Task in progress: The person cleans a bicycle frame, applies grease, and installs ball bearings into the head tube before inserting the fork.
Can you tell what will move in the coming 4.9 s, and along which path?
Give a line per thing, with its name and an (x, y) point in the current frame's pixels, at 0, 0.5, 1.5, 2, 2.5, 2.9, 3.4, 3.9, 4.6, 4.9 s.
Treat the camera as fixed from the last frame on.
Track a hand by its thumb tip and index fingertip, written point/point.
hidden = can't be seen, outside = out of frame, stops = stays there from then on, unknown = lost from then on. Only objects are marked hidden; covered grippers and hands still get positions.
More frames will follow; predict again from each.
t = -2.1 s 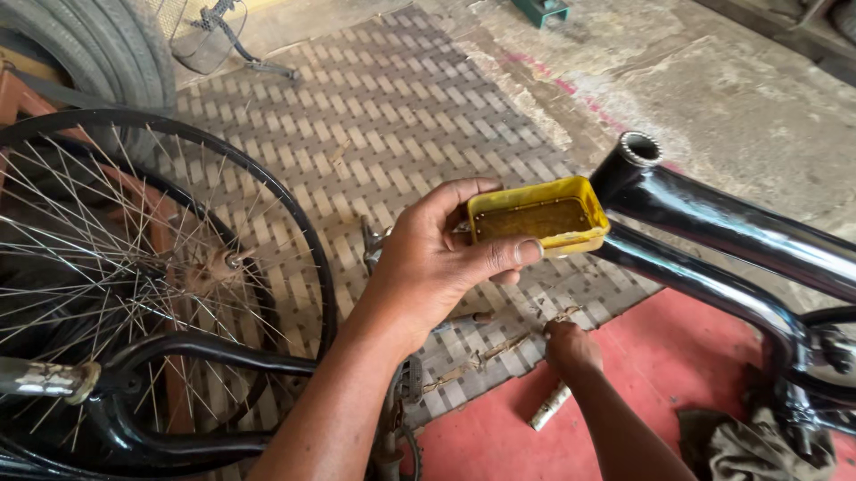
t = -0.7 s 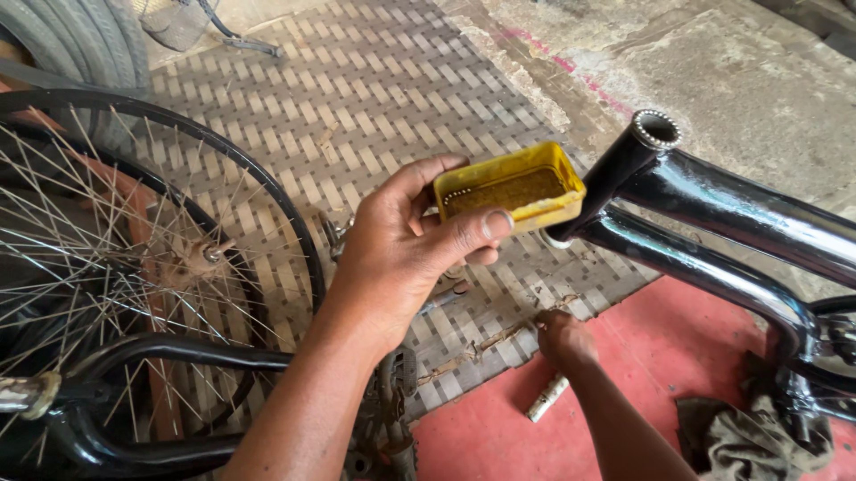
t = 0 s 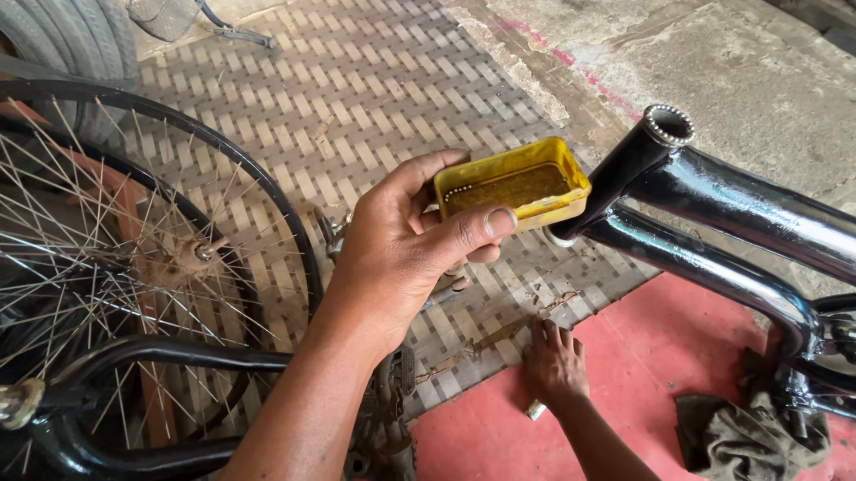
yellow plastic container: (512, 187) (496, 191) (454, 183) (428, 215) (480, 254) (238, 287) outside outside outside outside
left hand: (501, 214)/(467, 159) (482, 216)/(457, 167) (437, 210)/(416, 167) (426, 237)/(405, 189) (490, 287)/(464, 213) (304, 295)/(301, 190) outside outside outside outside
right hand: (528, 349)/(538, 315) (520, 324)/(514, 299) (485, 346)/(488, 300) (501, 301)/(490, 285) (531, 226)/(520, 210) (388, 329)/(307, 150) outside outside outside outside

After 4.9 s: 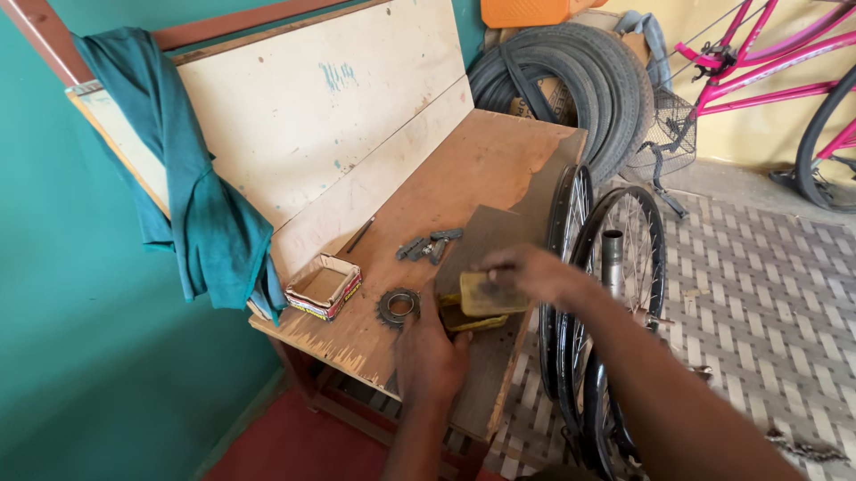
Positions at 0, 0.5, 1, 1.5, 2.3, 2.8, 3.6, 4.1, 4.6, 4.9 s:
yellow plastic container: (471, 315) (460, 316) (484, 314) (535, 376) (535, 376) (535, 376) (535, 376) hidden hidden hidden
yellow container lid: (492, 291) (459, 308) (489, 336) (489, 336) (489, 336) (489, 336) (489, 336) hidden hidden hidden
black bicycle fork: (613, 297) (613, 297) (613, 297) (613, 297) (613, 297) (613, 297) (630, 365) outside outside outside
left hand: (466, 335)/(426, 280) (472, 333)/(432, 279) (474, 327)/(442, 284) (790, 458)/(771, 430) outside (778, 400)/(738, 342) (660, 388)/(622, 369) outside outside outside
right hand: (491, 277)/(478, 269) (469, 292)/(462, 287) (511, 277)/(514, 244) outside outside outside outside outside outside outside

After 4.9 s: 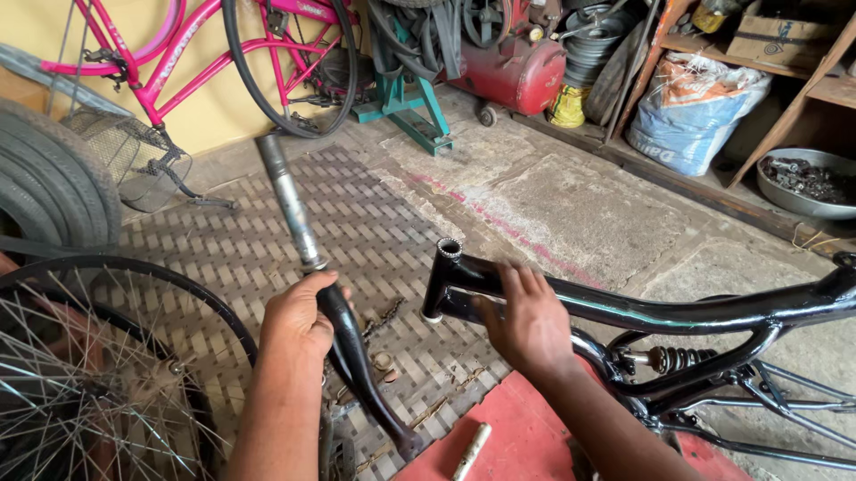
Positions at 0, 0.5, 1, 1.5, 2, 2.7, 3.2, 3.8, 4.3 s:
black bicycle fork: (321, 283) (321, 291) (345, 293) (361, 280) (446, 253) (512, 233) (590, 208) (627, 185) (640, 184)
black bicycle frame: (642, 317) (642, 317) (633, 309) (661, 307) (781, 247) outside outside outside outside
left hand: (331, 273)/(327, 276) (332, 277)/(327, 278) (355, 290)/(351, 287) (382, 272)/(374, 264) (470, 256)/(449, 246) (541, 249)/(513, 231) (618, 228)/(587, 214) (661, 202)/(629, 200) (677, 202)/(640, 200)
right hand: (474, 304)/(504, 267) (524, 302)/(575, 246) (495, 292)/(495, 234) (525, 278)/(514, 217) (721, 167)/(763, 75) outside outside outside outside

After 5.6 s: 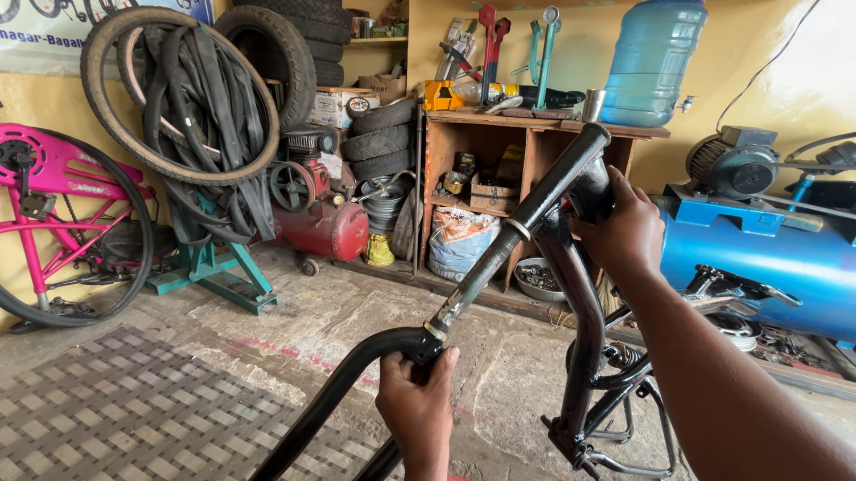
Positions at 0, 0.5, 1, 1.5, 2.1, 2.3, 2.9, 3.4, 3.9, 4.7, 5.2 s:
black bicycle fork: (423, 343) (422, 332) (407, 339) (380, 358) (371, 352) (365, 353) (360, 364) (297, 454) outside outside outside
black bicycle frame: (615, 294) (603, 301) (596, 322) (577, 333) (569, 334) (564, 334) (557, 341) (509, 387) (480, 407) (472, 408) (471, 409)
left hand: (448, 353)/(428, 351) (448, 342)/(425, 341) (428, 353)/(407, 338) (406, 370)/(389, 357) (392, 366)/(381, 350) (389, 361)/(374, 344) (355, 364)/(363, 364) (288, 434)/(291, 435) (261, 467)/(271, 459) (283, 450)/(287, 465) outside/(246, 456)
right hand: (571, 226)/(610, 165) (557, 236)/(590, 172) (510, 267)/(532, 211) (474, 299)/(490, 239) (455, 307)/(469, 251) (452, 308)/(463, 255) (448, 315)/(464, 264) (383, 396)/(384, 338) (355, 429)/(353, 374) stops

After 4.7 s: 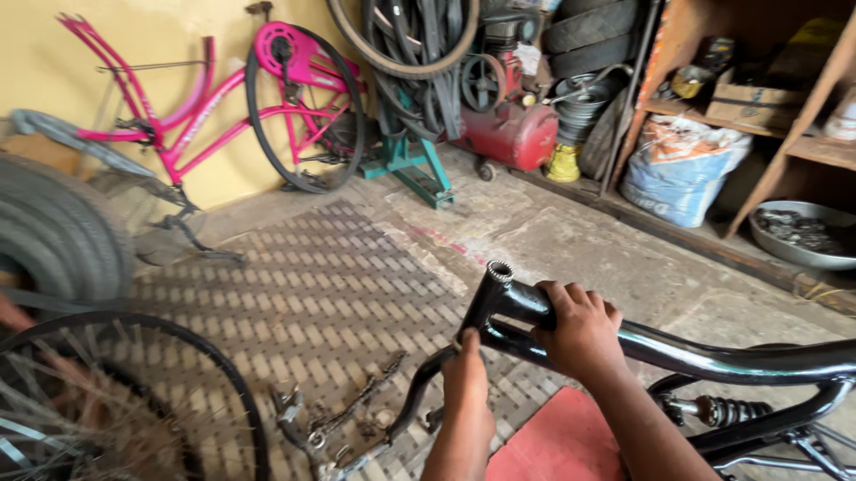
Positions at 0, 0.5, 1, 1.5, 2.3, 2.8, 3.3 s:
black bicycle fork: (455, 354) (463, 356) (456, 357) (453, 369) outside (444, 407) (444, 407)
black bicycle frame: (682, 357) (683, 357) (676, 356) (702, 375) stops
left hand: (469, 329)/(467, 344) (457, 362)/(435, 325) (471, 366)/(463, 354) (453, 356)/(434, 331) (494, 401)/(475, 363) outside/(548, 442) (455, 353)/(478, 346)
right hand: (536, 331)/(540, 286) (537, 330)/(543, 284) (533, 337)/(540, 291) (568, 261)/(564, 238) (600, 353)/(596, 331) outside (469, 447)/(465, 351)

